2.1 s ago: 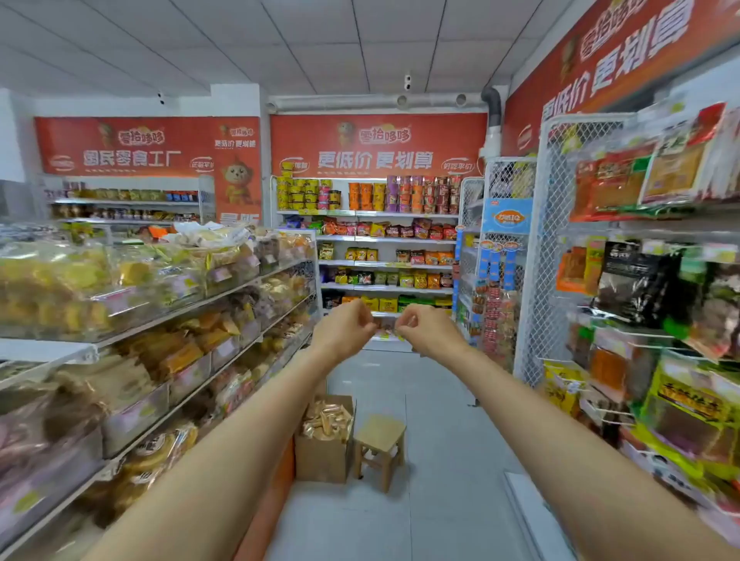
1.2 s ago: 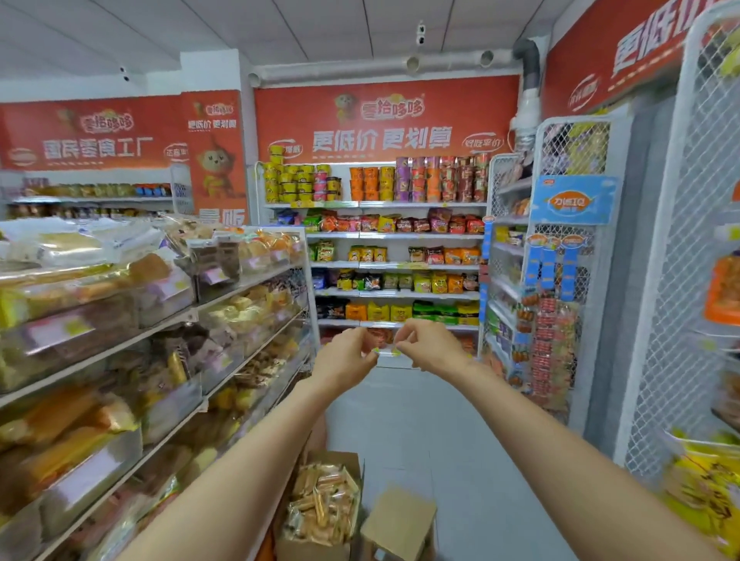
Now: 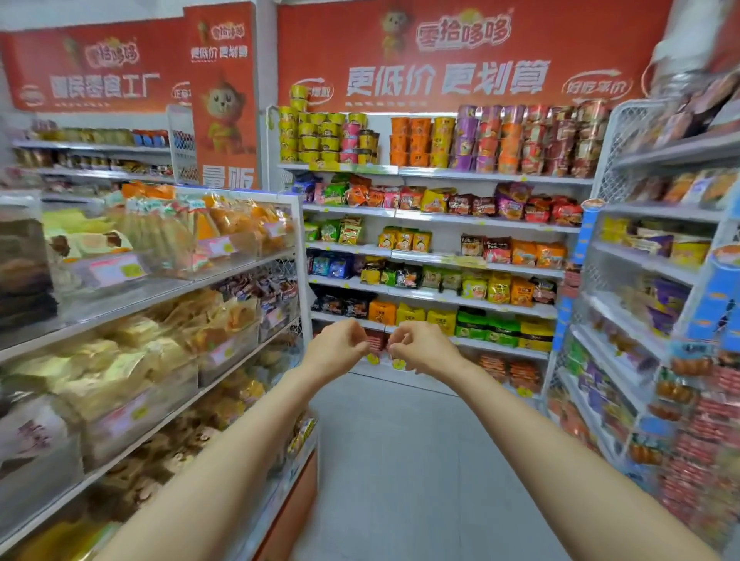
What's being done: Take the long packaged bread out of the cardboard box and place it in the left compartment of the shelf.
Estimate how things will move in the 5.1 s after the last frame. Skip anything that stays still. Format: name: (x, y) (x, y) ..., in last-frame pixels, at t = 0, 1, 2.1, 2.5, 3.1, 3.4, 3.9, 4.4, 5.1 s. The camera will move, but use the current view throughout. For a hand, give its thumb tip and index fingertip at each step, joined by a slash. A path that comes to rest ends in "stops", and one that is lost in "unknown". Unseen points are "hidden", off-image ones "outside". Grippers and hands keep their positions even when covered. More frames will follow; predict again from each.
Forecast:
left hand: (367, 340)/(363, 338) (281, 346)/(275, 347) (121, 518)/(115, 519) (174, 522)/(166, 526) outside outside outside outside outside
right hand: (390, 346)/(388, 347) (293, 349)/(294, 351) (146, 504)/(143, 508) (177, 516)/(172, 521) outside outside outside outside outside

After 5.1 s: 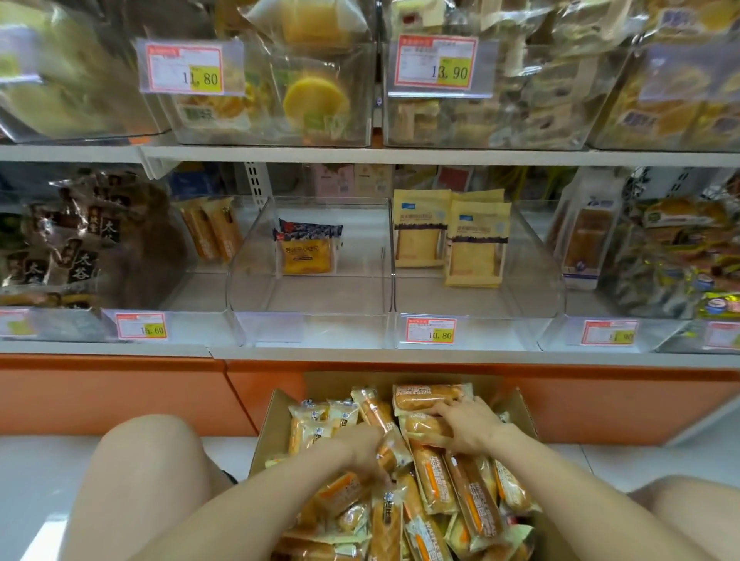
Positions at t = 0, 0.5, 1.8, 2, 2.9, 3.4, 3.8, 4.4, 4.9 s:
long packaged bread: (345, 487) (326, 462) (288, 385) (307, 348) (199, 276) (165, 238) (193, 251) (212, 252) (242, 243)
long packaged bread: (430, 427) (410, 405) (347, 352) (356, 303) (283, 251) (201, 206) (229, 216) (247, 230) (249, 216)
left hand: (393, 478)/(377, 448) (371, 433)/(355, 405) (330, 352)/(332, 351) (336, 310)/(337, 319) (192, 246)/(185, 234) (172, 217)/(150, 210) (199, 232)/(180, 232) (221, 236)/(209, 230) (247, 241)/(238, 227)
right hand: (431, 443)/(425, 404) (416, 427)/(416, 397) (351, 360)/(341, 306) (365, 295)/(388, 262) (307, 231)/(321, 223) (200, 181)/(211, 166) (229, 202)/(237, 189) (246, 205)/(250, 198) (249, 200)/(253, 198)

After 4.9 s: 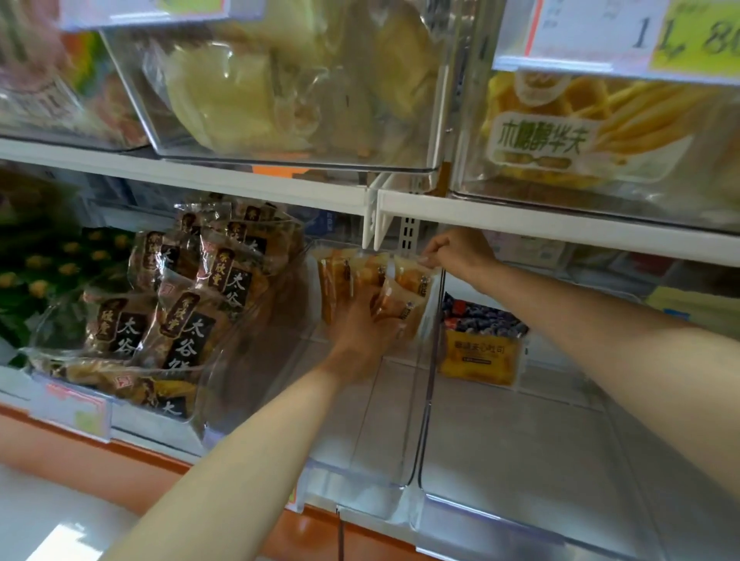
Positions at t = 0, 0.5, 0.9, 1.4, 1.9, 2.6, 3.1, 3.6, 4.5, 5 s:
long packaged bread: (392, 320) (405, 318) (406, 311) (404, 321) stops
long packaged bread: (412, 285) (416, 269) (416, 269) (416, 269) (416, 269) (416, 269) (416, 269) (416, 269) hidden hidden
long packaged bread: outside outside outside outside outside outside outside outside (300, 351) (324, 313)
long packaged bread: outside outside outside outside outside outside outside outside (378, 357) (365, 312)
left hand: (402, 321)/(392, 297) (420, 311)/(406, 290) (410, 331)/(391, 305) (395, 342)/(376, 316) outside outside outside outside (313, 319)/(310, 308) (331, 278)/(325, 277)
right hand: (414, 261)/(420, 259) (437, 246)/(433, 250) (462, 267)/(452, 267) (489, 319)/(479, 307) outside outside outside outside (369, 328)/(370, 300) (362, 305)/(360, 262)

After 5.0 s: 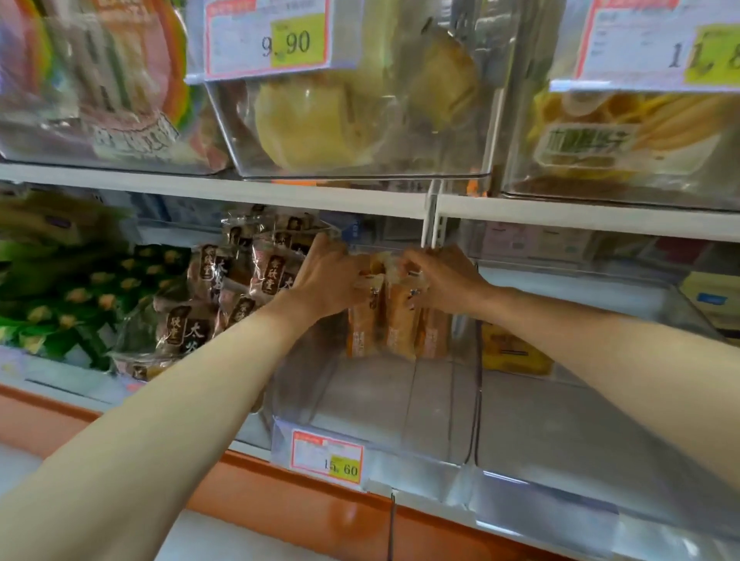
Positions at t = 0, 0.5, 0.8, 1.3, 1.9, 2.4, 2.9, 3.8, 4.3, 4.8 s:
left hand: (371, 280)/(365, 278) (369, 277)/(368, 262) (372, 279)/(374, 251) (377, 284)/(385, 251) outside/(661, 531) outside outside outside outside (511, 552)/(500, 489)
right hand: (401, 303)/(397, 263) (402, 294)/(392, 256) (403, 292)/(395, 254) (417, 278)/(423, 247) outside outside outside outside outside outside

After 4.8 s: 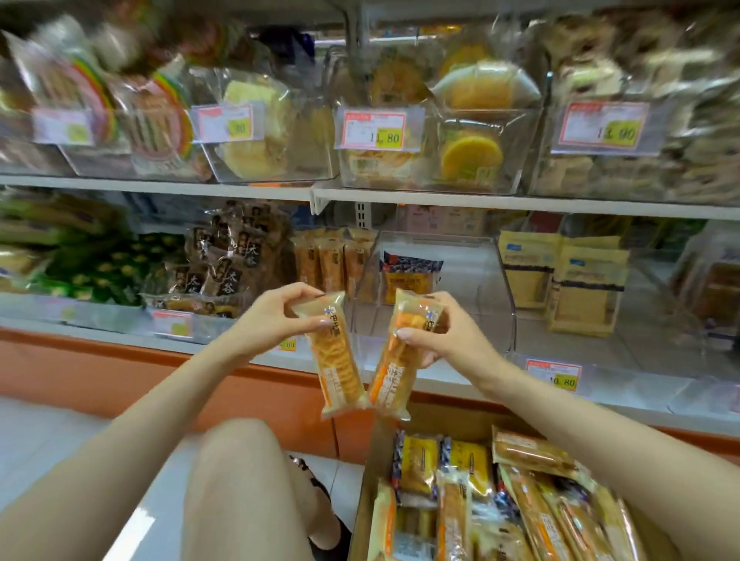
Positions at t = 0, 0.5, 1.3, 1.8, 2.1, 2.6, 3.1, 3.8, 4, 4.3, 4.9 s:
long packaged bread: (334, 356) (282, 279) (323, 281) stops
long packaged bread: (400, 356) (328, 280) (355, 282) stops
long packaged bread: (535, 453) (535, 453) (535, 453) (535, 453) (535, 453) (535, 453) (535, 453) (532, 450) (532, 455) (534, 458) (540, 478)
left hand: (330, 323)/(329, 304) (289, 258)/(283, 239) (332, 262)/(328, 250) (332, 278)/(320, 266) (332, 275)/(323, 264) (330, 278)/(317, 268) (397, 328)/(391, 297) (512, 444)/(493, 416) (508, 444)/(505, 429) (506, 460)/(507, 442) (462, 523)/(453, 480)
right hand: (398, 335)/(412, 309) (324, 262)/(344, 239) (349, 267)/(354, 251) (352, 261)/(349, 245) (348, 263)/(350, 242) (353, 266)/(355, 243) (415, 332)/(412, 298) (580, 474)/(576, 442) (567, 467)/(564, 440) (564, 453)/(567, 444) (566, 466)/(563, 450)

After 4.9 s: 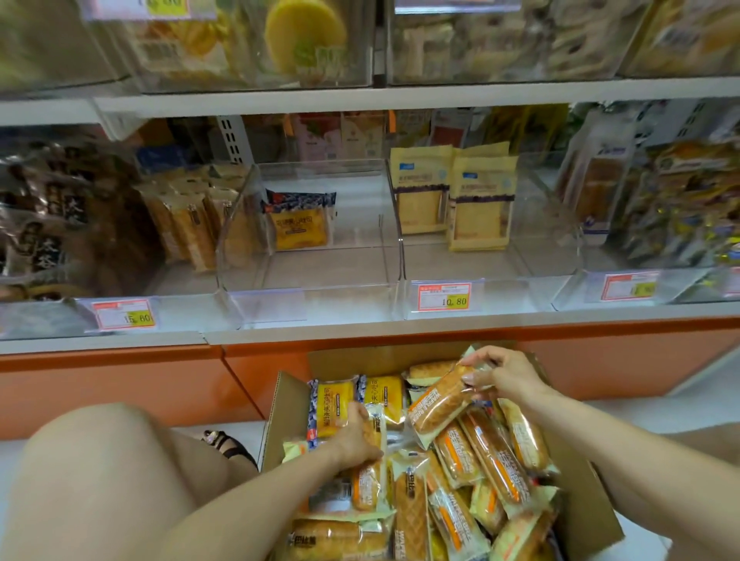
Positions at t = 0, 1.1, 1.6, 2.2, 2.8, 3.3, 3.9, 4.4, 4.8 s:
long packaged bread: (446, 397) (306, 339) (123, 232) (194, 229) (205, 239) (198, 237) (209, 242) stops
long packaged bread: (368, 465) (229, 347) (63, 242) (143, 240) (167, 240) (162, 234) stops
left hand: (378, 456)/(367, 418) (262, 343)/(265, 284) (89, 225)/(81, 183) (158, 225)/(140, 201) (150, 230)/(152, 211) (146, 220)/(145, 202) (211, 242)/(226, 214) (192, 254)/(189, 229) (367, 363)/(366, 341)
right hand: (465, 382)/(461, 368) (344, 311)/(334, 289) (170, 217)/(155, 194) (200, 220)/(186, 212) (202, 209)/(197, 216) (220, 213)/(207, 209) (282, 223)/(267, 222) (332, 287)/(310, 279) (429, 378)/(413, 360)

